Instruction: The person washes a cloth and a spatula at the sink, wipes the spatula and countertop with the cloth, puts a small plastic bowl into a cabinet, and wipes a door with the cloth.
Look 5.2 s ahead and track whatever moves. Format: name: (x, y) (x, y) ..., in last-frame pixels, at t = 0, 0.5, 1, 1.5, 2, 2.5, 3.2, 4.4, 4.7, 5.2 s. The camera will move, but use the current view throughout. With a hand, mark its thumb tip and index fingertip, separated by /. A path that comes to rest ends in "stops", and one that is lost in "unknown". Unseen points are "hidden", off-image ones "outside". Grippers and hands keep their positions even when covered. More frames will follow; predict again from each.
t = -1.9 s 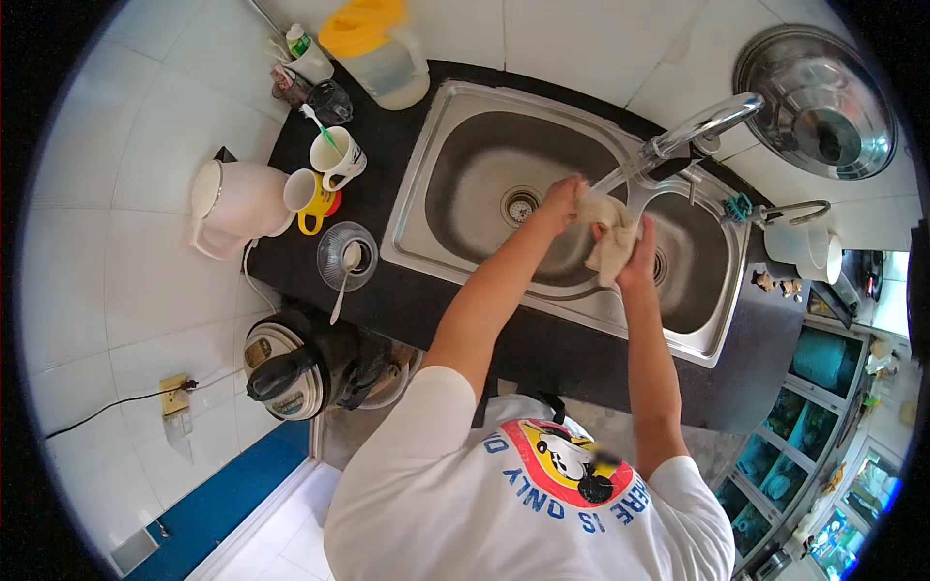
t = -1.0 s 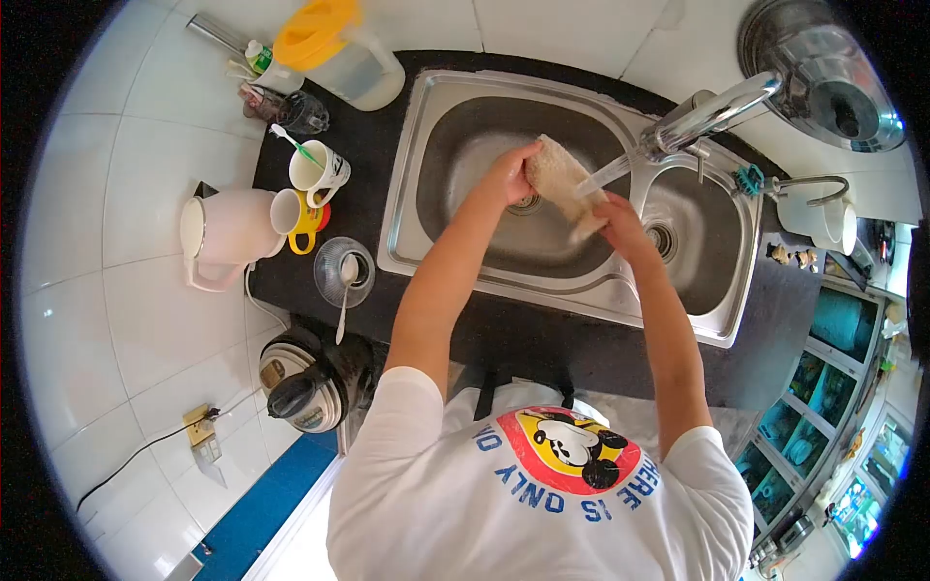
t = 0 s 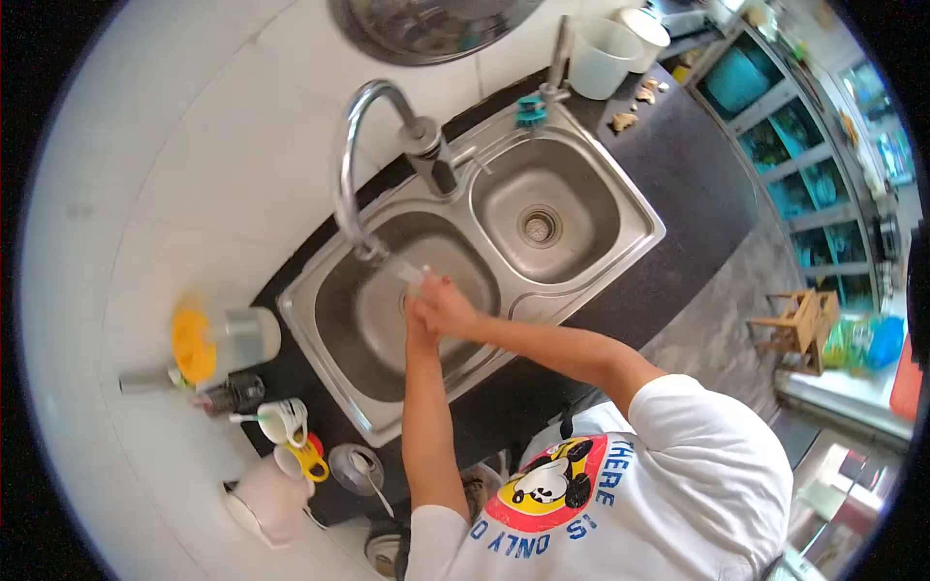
beige cloth: (423, 290) (433, 289) (439, 300) (421, 292) (419, 296) (423, 291) (430, 283) (446, 312) (438, 314) (437, 293)
left hand: (408, 285)/(428, 274) (417, 274)/(431, 271) (422, 279)/(437, 277) (385, 299)/(390, 294) (408, 289)/(427, 280) (399, 292)/(419, 286) (387, 275)/(401, 265) (443, 315)/(437, 312) (412, 288)/(421, 285) (446, 274)/(426, 270)
right hand: (418, 302)/(418, 285) (429, 264)/(437, 265) (425, 270)/(432, 269) (437, 268)/(433, 266) (412, 328)/(408, 316) (414, 319)/(416, 311) (450, 238)/(456, 236) (442, 287)/(435, 300) (433, 306)/(424, 310) (434, 330)/(432, 322)

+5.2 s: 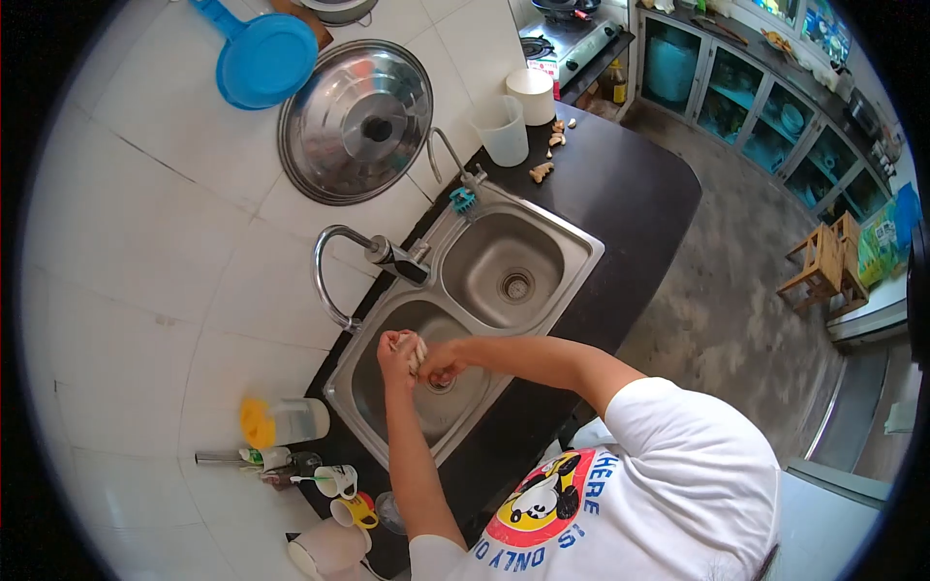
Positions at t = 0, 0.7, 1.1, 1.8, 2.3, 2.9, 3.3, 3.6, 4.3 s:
beige cloth: (414, 353) hidden hidden (449, 368) (457, 352) (470, 337) (473, 347) (461, 363) (466, 364)
left hand: (414, 337)/(402, 338) (420, 358)/(422, 357) (431, 366)/(435, 364) (427, 375)/(436, 367) (455, 360)/(441, 343) (469, 381)/(457, 366) (460, 366)/(458, 354) (440, 364)/(442, 351) (435, 390)/(424, 366)
right hand: (419, 380)/(419, 375) (448, 376)/(448, 374) (466, 386)/(461, 381) (461, 372)/(459, 362) (465, 339)/(466, 346) (476, 306)/(466, 315) (474, 307)/(472, 321) (470, 335)/(464, 341) (462, 321)/(461, 320)

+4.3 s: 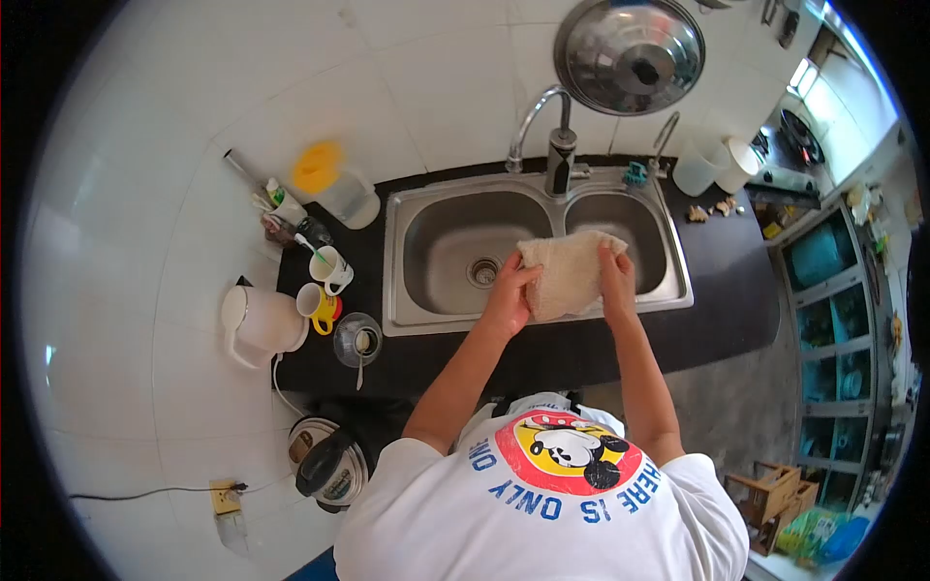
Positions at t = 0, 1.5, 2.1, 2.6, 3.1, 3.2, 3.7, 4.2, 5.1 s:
beige cloth: (568, 273) (548, 123) (548, 123) (548, 123) (548, 123) (548, 123) hidden hidden hidden
small clear plastic bowl: (357, 340) (357, 340) (423, 278) (733, 345) (802, 389) (811, 380) (850, 397) (858, 370) (844, 357)
metal spoon: (360, 357) (361, 347) (564, 345) (739, 470) (761, 489) (779, 482) (802, 482) (851, 444) hidden
left hand: (541, 266)/(543, 243) (343, 385)/(349, 382) (423, 307)/(429, 301) (726, 368)/(730, 359) (796, 397)/(797, 398) (806, 388)/(807, 387) (850, 395)/(848, 396) (859, 373)/(857, 372) (848, 359)/(846, 358)
right hand: (601, 242)/(593, 241) (366, 372)/(360, 368) (572, 352)/(568, 350) (762, 467)/(755, 466) (783, 495)/(781, 490) (802, 484)/(799, 479) (822, 473)/(819, 471) (857, 445)/(855, 442) unknown

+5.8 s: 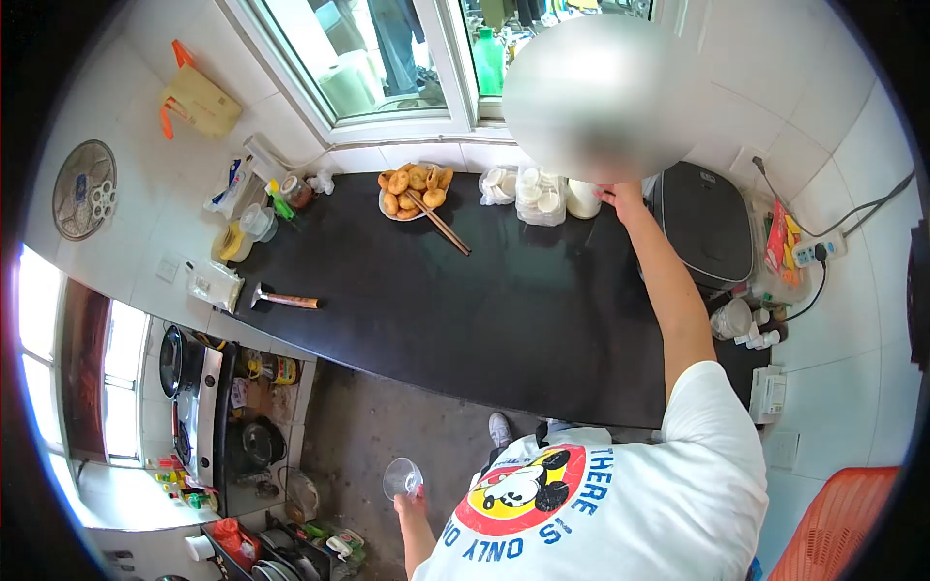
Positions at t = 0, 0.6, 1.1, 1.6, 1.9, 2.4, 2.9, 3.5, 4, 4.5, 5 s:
small clear plastic bowl: (403, 479) (395, 489) (329, 444) (330, 441) (349, 435) (410, 410) hidden hidden hidden hidden hidden
metal-framed glass cabinet door: (465, 365) (465, 365) (465, 365) (469, 375) (482, 386) (534, 455) (515, 469) (510, 466) (475, 435) (420, 386) (445, 382)
left hand: (404, 492)/(404, 485) (389, 496)/(390, 497) (328, 455)/(335, 451) (326, 453)/(338, 447) (345, 446)/(356, 442) (399, 418)/(406, 409) (460, 350)/(462, 340) (472, 326)/(474, 323) (395, 440)/(396, 435) (315, 462)/(317, 463) (306, 517)/(308, 516)
right hand: (607, 166)/(607, 168) (479, 450)/(470, 445) (402, 443)/(403, 438) (407, 385)/(408, 371) (413, 404)/(411, 397) (487, 491)/(492, 484) (494, 501)/(505, 495) (491, 496)/(498, 492) (431, 489)/(443, 478) (378, 428)/(374, 411) (381, 392)/(381, 363)

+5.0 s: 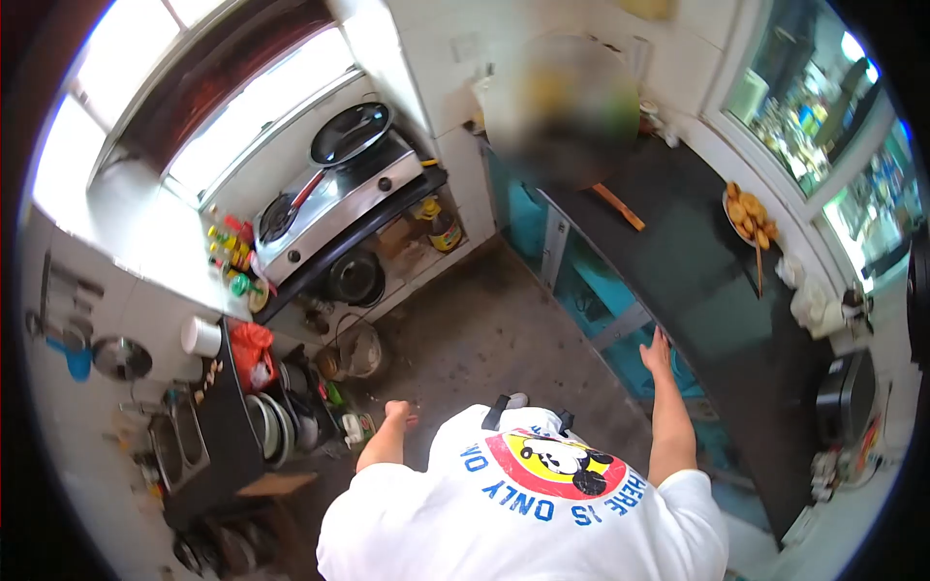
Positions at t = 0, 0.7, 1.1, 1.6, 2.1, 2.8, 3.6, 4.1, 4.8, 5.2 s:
beige cloth: hidden (125, 437) (125, 437) (125, 437) (125, 437) (125, 437) (125, 437) (125, 437) (99, 452) outside
metal-framed glass cabinet door: (654, 370) (635, 370) stops
left hand: (409, 405)/(408, 403) (422, 397)/(424, 392) (417, 423)/(416, 424) (390, 455)/(389, 459) (376, 431)/(375, 438) (360, 463)/(356, 463) (184, 491)/(184, 487) (132, 445)/(142, 441) (105, 432)/(101, 429) outside
right hand: (641, 347)/(661, 324) (607, 446)/(606, 444) (601, 409)/(599, 405) (580, 486)/(576, 487) (514, 534)/(511, 535) (472, 575)/(472, 574) (420, 570)/(420, 572) (344, 572)/(344, 573) outside outside

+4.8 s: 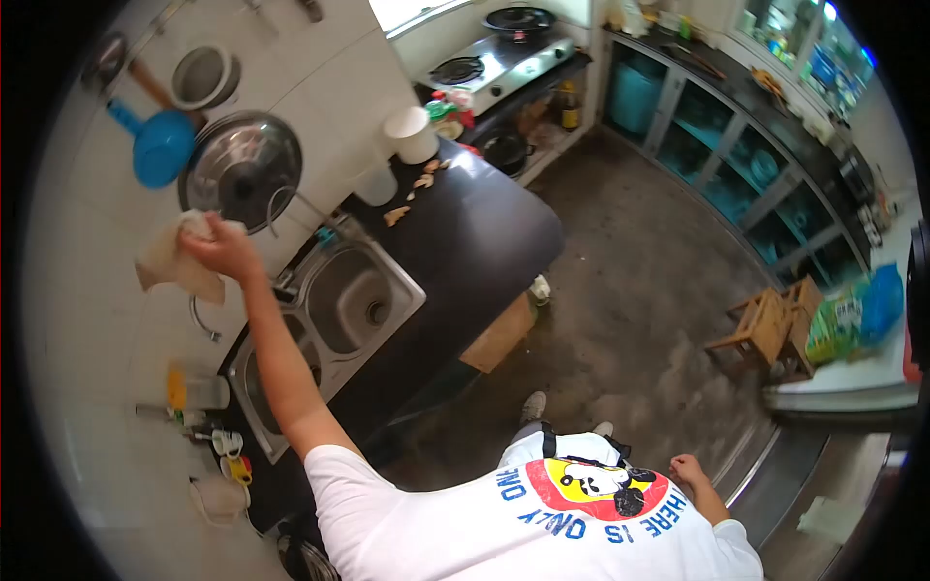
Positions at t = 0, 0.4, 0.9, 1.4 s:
beige cloth: (180, 259) (663, 437) (690, 517) (786, 470)
left hand: (217, 218)/(195, 230) (653, 458)/(673, 445) (698, 520)/(720, 503) (810, 462)/(802, 472)
right hand: (673, 462)/(671, 465) (682, 443)/(669, 422) (705, 548)/(709, 516) unknown

